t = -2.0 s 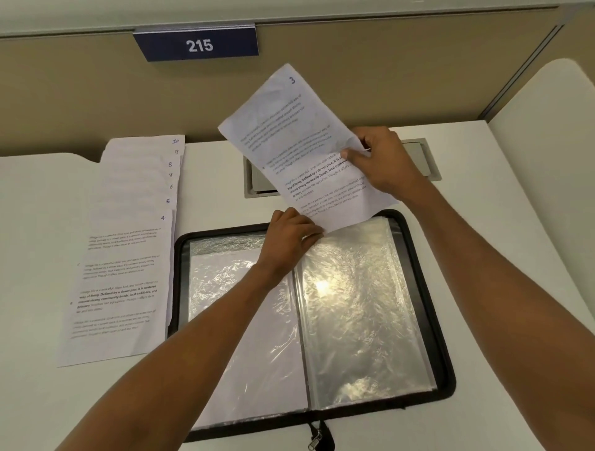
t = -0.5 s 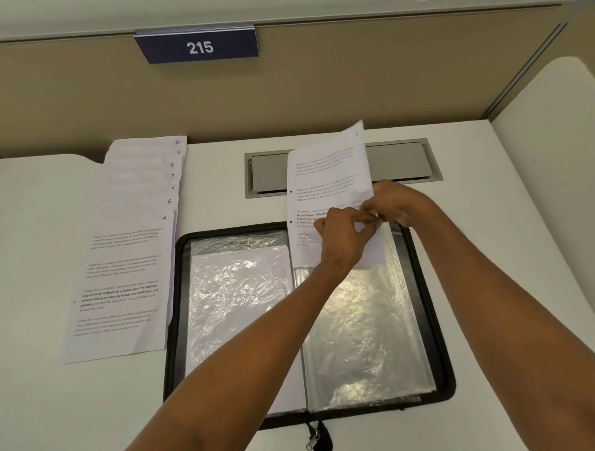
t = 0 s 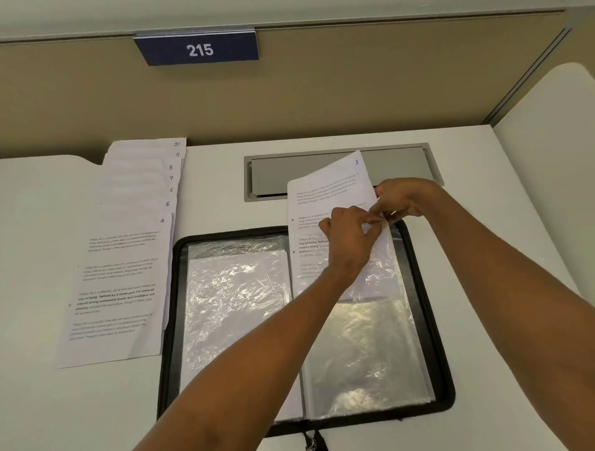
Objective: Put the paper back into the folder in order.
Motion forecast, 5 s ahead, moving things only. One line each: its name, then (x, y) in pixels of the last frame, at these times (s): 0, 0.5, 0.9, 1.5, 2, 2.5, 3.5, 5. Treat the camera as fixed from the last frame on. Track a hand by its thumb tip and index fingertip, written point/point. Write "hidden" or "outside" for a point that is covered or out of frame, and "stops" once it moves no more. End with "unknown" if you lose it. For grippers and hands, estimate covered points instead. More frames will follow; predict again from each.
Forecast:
printed sheet numbered 3: (337, 231) (342, 249) (346, 258) (347, 275) (353, 301) (355, 316) (358, 324) (353, 324)
left hand: (377, 218)/(376, 216) (375, 218)/(367, 212) (305, 194)/(301, 180) (303, 223)/(304, 214) (310, 237)/(302, 233) (314, 238)/(310, 239) (298, 256)/(310, 239) (316, 280)/(312, 253)
right hand: (365, 218)/(362, 211) (358, 212)/(356, 207) (362, 222)/(355, 211) (367, 233)/(363, 212) (370, 233)/(369, 221) (376, 230)/(373, 229) (373, 237)/(374, 220) (402, 317)/(405, 314)

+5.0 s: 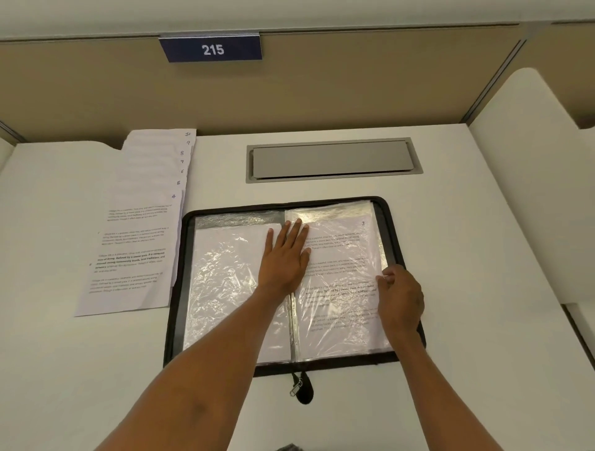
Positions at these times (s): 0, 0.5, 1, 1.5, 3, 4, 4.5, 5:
printed sheet numbered 3: (337, 284) (320, 293) (263, 287) (235, 293) (248, 291) stops
printed sheet numbered 4: (133, 249) (133, 249) (133, 249) (133, 249) (133, 249) (132, 251) (129, 249) (140, 239)
clear plastic sleeve: (337, 279) (320, 287) (261, 283) (234, 288) (247, 286) stops
left hand: (307, 247)/(304, 224) (327, 237)/(323, 239) (235, 242)/(236, 246) (200, 264)/(197, 246) (113, 277)/(105, 258) (116, 276)/(105, 259) (114, 276)/(102, 258) (79, 254)/(65, 242)
right hand: (381, 279)/(383, 276) (331, 277)/(337, 278) (292, 279)/(296, 257) (257, 298)/(259, 271) (157, 259)/(169, 240) (163, 263)/(170, 251) (167, 263)/(161, 257) (183, 262)/(184, 254)

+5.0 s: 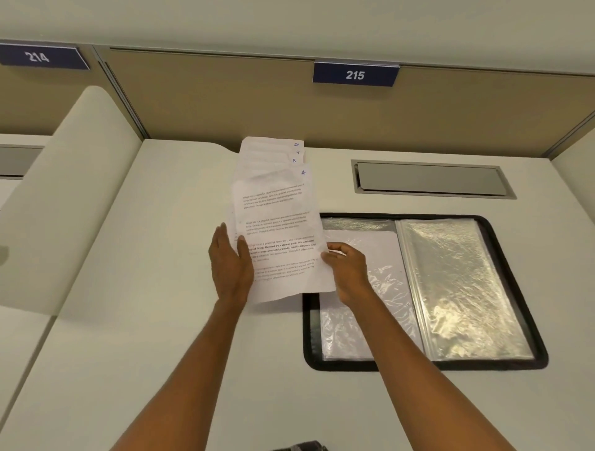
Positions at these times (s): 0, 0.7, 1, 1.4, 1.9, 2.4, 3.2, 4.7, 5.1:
printed sheet numbered 4: (281, 232) (383, 259) (432, 276) (460, 281) (486, 280) (519, 228) (474, 139) (430, 181) (433, 183)
clear plastic sleeve: (460, 286) (460, 286) (460, 286) (460, 286) (419, 295) (452, 304) (454, 291) (458, 293) (462, 291)
left hand: (238, 240)/(221, 228) (344, 249)/(343, 247) (388, 265)/(384, 260) (405, 247)/(396, 235) (417, 225)/(418, 218) (417, 225)/(418, 223) (420, 228)/(420, 227) (481, 226)/(480, 227) (482, 224)/(480, 224)
right hand: (323, 257)/(324, 249) (425, 268)/(420, 261) (459, 272)/(452, 266) (482, 279)/(476, 270) (510, 275)/(504, 266) (546, 232)/(547, 220) (512, 137)/(506, 132) (456, 177)/(450, 173) (456, 177)/(450, 173)

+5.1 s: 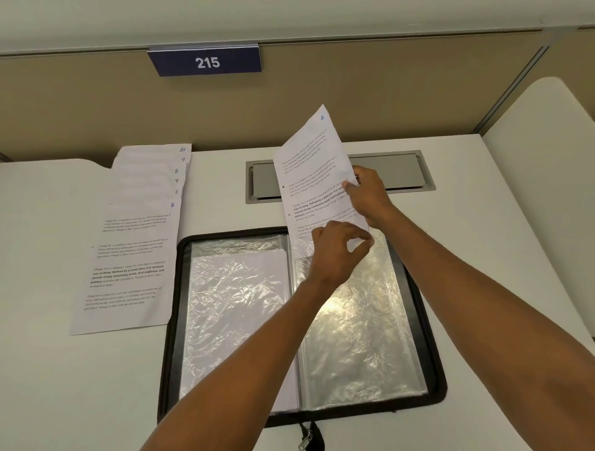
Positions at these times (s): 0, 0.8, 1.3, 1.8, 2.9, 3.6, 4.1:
printed sheet numbered 4: (321, 188) (325, 199) (331, 216) (335, 239) (344, 273) (344, 289) (351, 313)
left hand: (368, 238)/(369, 237) (365, 228)/(368, 227) (373, 219)/(373, 218) (370, 217)/(366, 214) (298, 218)/(296, 216) (304, 235)/(304, 226) (308, 239)/(309, 237)
right hand: (343, 179)/(340, 174) (351, 192)/(344, 188) (356, 197)/(357, 192) (357, 213)/(358, 209) (362, 229)/(358, 213) (365, 231)/(365, 220) (370, 232)/(368, 232)

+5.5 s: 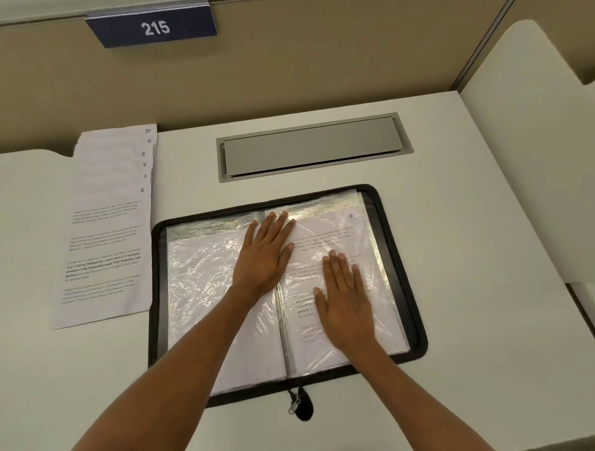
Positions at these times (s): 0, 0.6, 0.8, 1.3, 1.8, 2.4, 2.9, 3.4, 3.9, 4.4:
printed sheet numbered 4: (339, 288) (339, 288) (335, 290) (332, 295) (262, 312) (223, 310) (235, 308) stops
printed sheet numbered 5: (102, 253) (102, 253) (102, 253) (102, 253) (102, 253) (102, 253) (102, 253) (102, 253) (105, 254) (90, 253)
clear plastic sleeve: (339, 284) (339, 284) (334, 285) (332, 290) (262, 306) (223, 304) (235, 303) stops
left hand: (289, 242)/(289, 218) (289, 242)/(288, 217) (289, 243)/(288, 217) (294, 242)/(288, 217) (246, 241)/(246, 232) (182, 261)/(169, 251) (203, 286)/(202, 261) (131, 284)/(129, 260) (103, 300)/(95, 278) (104, 299)/(94, 278)
right hand: (319, 287)/(331, 258) (375, 287)/(383, 275) (378, 291)/(383, 289) (375, 293)/(379, 296) (259, 312)/(264, 314) (225, 318)/(229, 287) (177, 364)/(194, 324) (148, 316)/(159, 296) (136, 268)/(149, 258) (118, 270)/(119, 268)

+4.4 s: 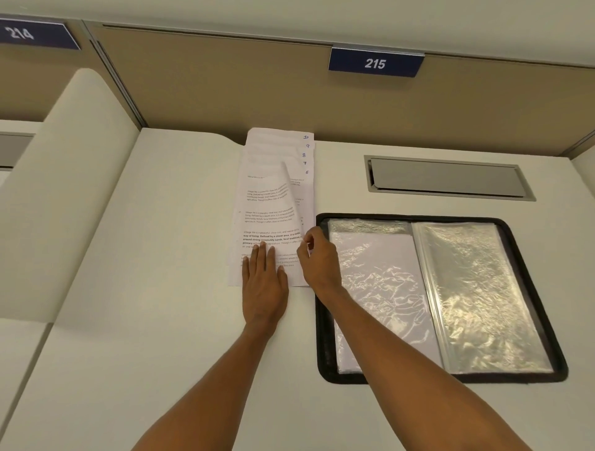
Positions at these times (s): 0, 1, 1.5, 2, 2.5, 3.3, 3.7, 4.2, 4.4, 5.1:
printed sheet numbered 5: (270, 226) (323, 241) (413, 263) (469, 284) (503, 276) (542, 178) (530, 146) (464, 167) (449, 168) (438, 186)
clear plastic sleeve: (479, 296) (479, 296) (479, 296) (479, 296) (470, 352) (480, 299) (482, 296) (486, 296) (483, 295) (477, 299)
left hand: (277, 267)/(267, 248) (286, 235)/(290, 237) (386, 260)/(384, 253) (412, 245)/(411, 239) (428, 229)/(428, 222) (439, 226)/(443, 226) (441, 228)/(440, 227) (444, 226)/(439, 225) (442, 224)/(439, 221) (486, 229)/(482, 229)
right hand: (301, 244)/(305, 242) (363, 270)/(364, 262) (451, 271)/(444, 262) (495, 285)/(486, 275) (529, 274)/(522, 265) (577, 183)/(575, 173) (570, 149)/(564, 146) (503, 153)/(498, 149) (484, 160)/(479, 152) (472, 188)/(464, 181)

